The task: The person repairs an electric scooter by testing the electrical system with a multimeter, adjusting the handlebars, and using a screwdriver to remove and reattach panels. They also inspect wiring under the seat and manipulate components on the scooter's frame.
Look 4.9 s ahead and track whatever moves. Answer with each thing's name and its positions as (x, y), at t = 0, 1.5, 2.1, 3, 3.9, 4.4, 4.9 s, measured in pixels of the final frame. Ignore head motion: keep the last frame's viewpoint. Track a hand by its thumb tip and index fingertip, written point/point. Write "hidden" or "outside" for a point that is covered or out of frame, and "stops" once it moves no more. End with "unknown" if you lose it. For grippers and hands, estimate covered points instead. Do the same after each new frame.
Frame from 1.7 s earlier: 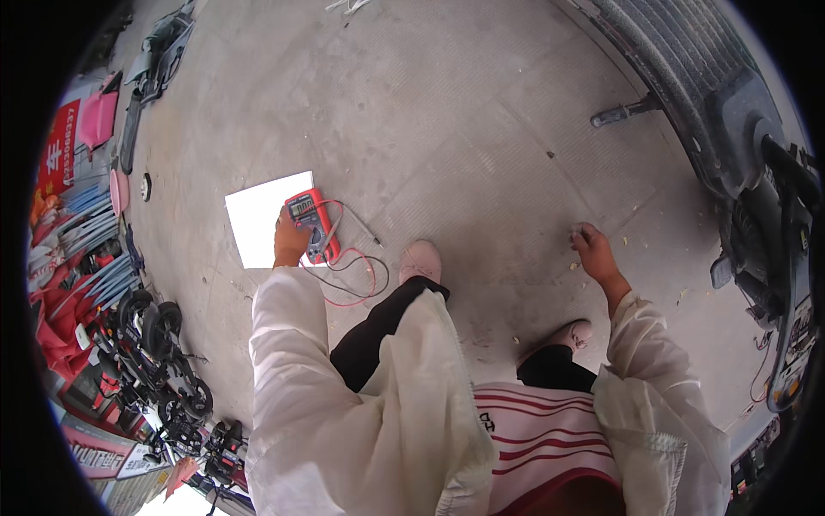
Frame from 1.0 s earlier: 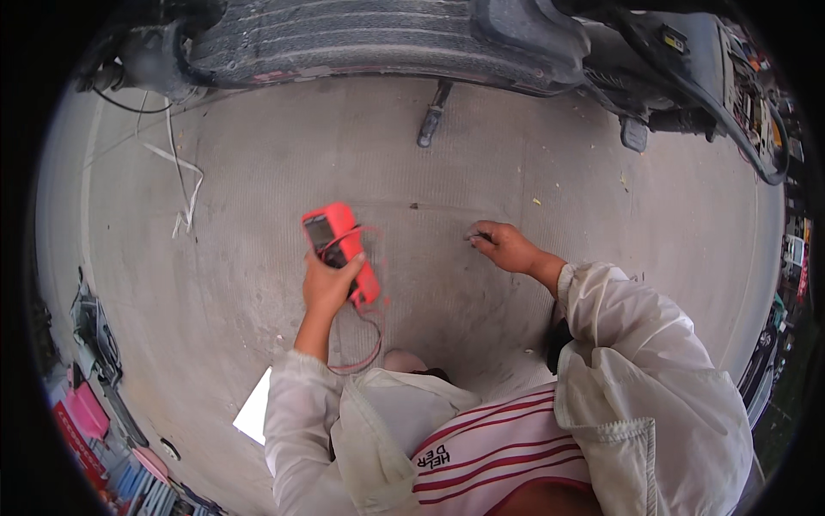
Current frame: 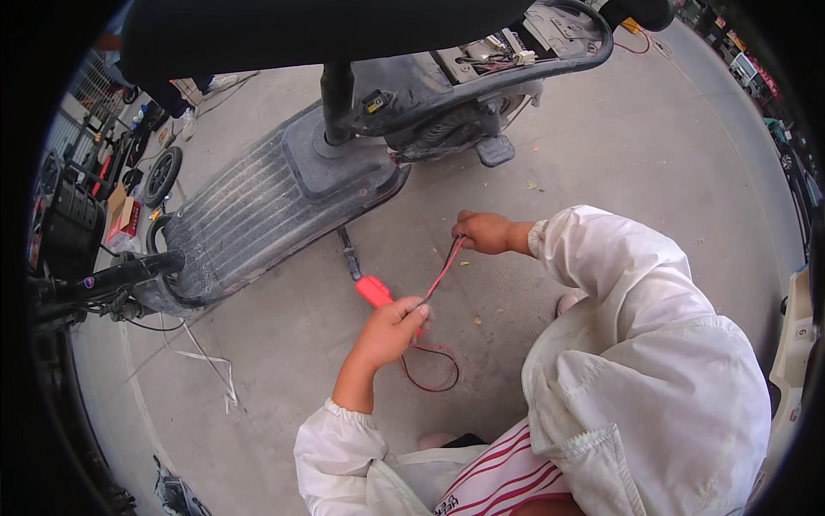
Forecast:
grey test probe with black lead: (415, 310) (417, 236) (313, 211) (324, 145) (308, 143) (322, 146) (322, 144)
test probe with red lead: (434, 286) (460, 237) (390, 122) hidden hidden hidden hidden
left hand: (424, 308)/(428, 317) (428, 222)/(418, 190) (328, 176)/(318, 169) (347, 114)/(349, 118) (332, 116)/(345, 120) (348, 115)/(354, 119) (348, 115)/(352, 119)
right hand: (460, 246)/(456, 241) (449, 215)/(429, 191) (394, 105)/(382, 94) (396, 91)/(385, 83) (429, 83)/(416, 73) (424, 79)/(415, 85) (413, 83)/(410, 87)

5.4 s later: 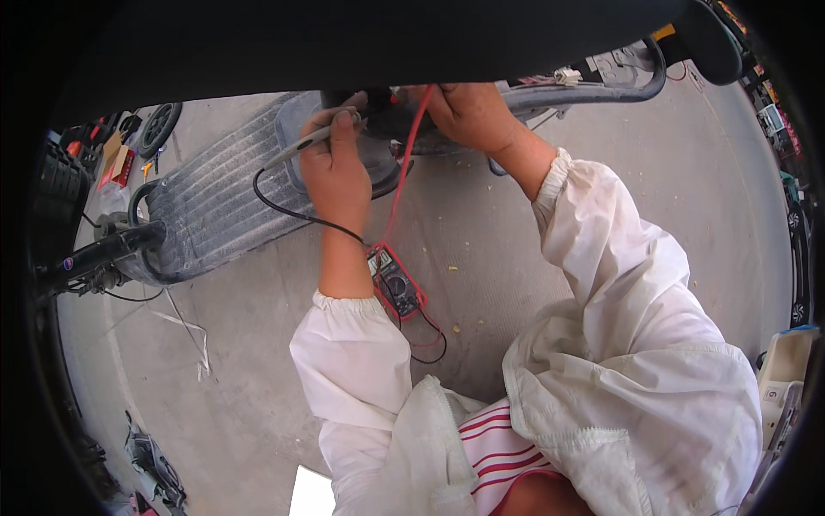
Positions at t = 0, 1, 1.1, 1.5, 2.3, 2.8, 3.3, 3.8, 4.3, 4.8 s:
grey test probe with black lead: (307, 141) (306, 141) (305, 143) (306, 142) (314, 145) (325, 137) stops
left hand: (344, 111)/(350, 111) (345, 111)/(352, 114) (347, 111)/(354, 113) (350, 109)/(356, 110) (341, 108)/(345, 106) (332, 117)/(337, 113) (329, 125)/(325, 113) stops
right hand: (402, 88)/(402, 85) (413, 89)/(404, 72) (411, 85)/(407, 71) (398, 89)/(398, 83) (390, 89)/(387, 68) (375, 98)/(378, 79) (373, 106)/(376, 98) stops

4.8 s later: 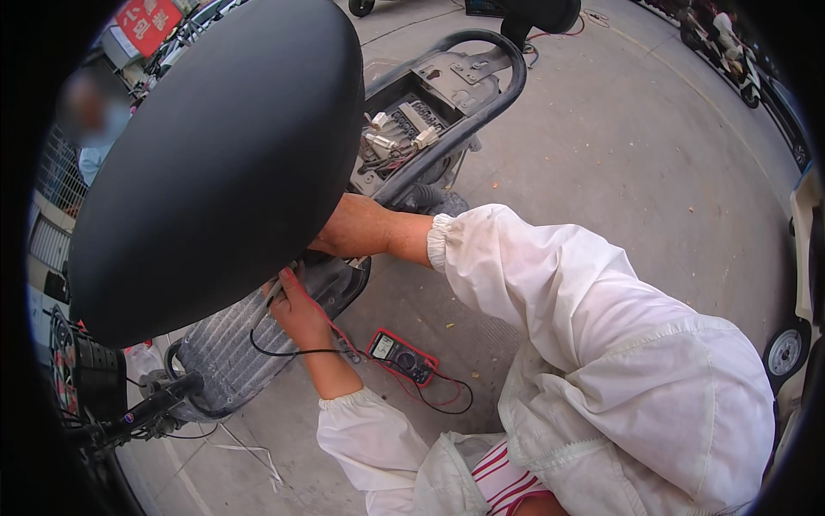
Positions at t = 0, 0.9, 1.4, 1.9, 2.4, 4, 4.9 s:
grey test probe with black lead: (273, 292) (271, 295) (270, 304) hidden hidden (487, 324) (487, 324)
finned silver controller box: (414, 123) (414, 123) (414, 123) (414, 123) (414, 123) (339, 121) (331, 126)
white wire connector bundle: (425, 137) (425, 137) (425, 137) (425, 137) hidden (393, 148) (410, 162)
left hand: (279, 269)/(276, 256) (276, 270)/(275, 258) (278, 271)/(281, 264) (261, 280)/(267, 263) (412, 307)/(409, 270) (307, 101)/(307, 93) (295, 103)/(292, 93)
right hand: (295, 249)/(296, 236) (293, 252)/(295, 235) (293, 257)/(295, 241) (285, 267)/(287, 252) (435, 121)/(418, 105) (475, 54)/(461, 53) (432, 175)/(411, 165)

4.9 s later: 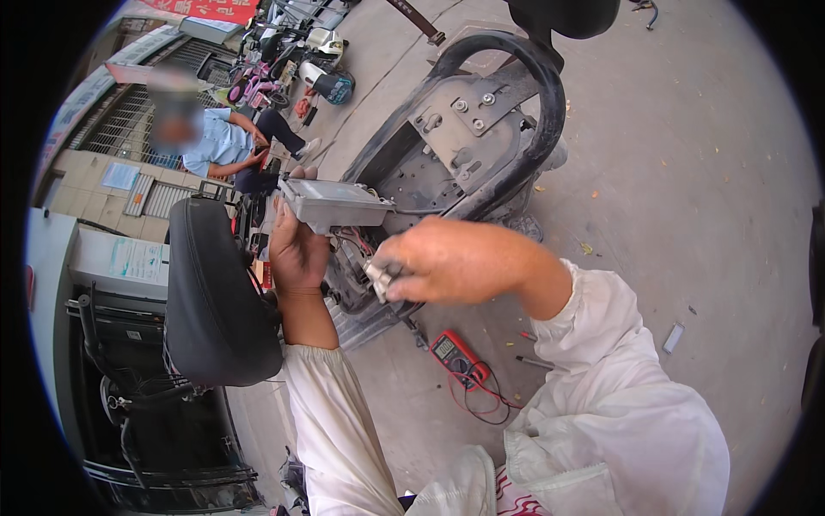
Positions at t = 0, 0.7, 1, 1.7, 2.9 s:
finned silver controller box: (335, 205) (350, 195) (336, 207) (304, 249) (331, 240)
white wire connector bundle: (380, 277) (382, 295) (408, 267) (388, 274) (417, 263)
left hand: (286, 203)/(297, 172) (312, 198)/(323, 165) (285, 223)/(293, 183) (289, 272)/(286, 237) (301, 276)/(295, 241)
right hand: (397, 297)/(388, 273) (430, 337)/(395, 301) (506, 252)/(505, 250) (467, 180)/(463, 177) (395, 101)/(397, 97)

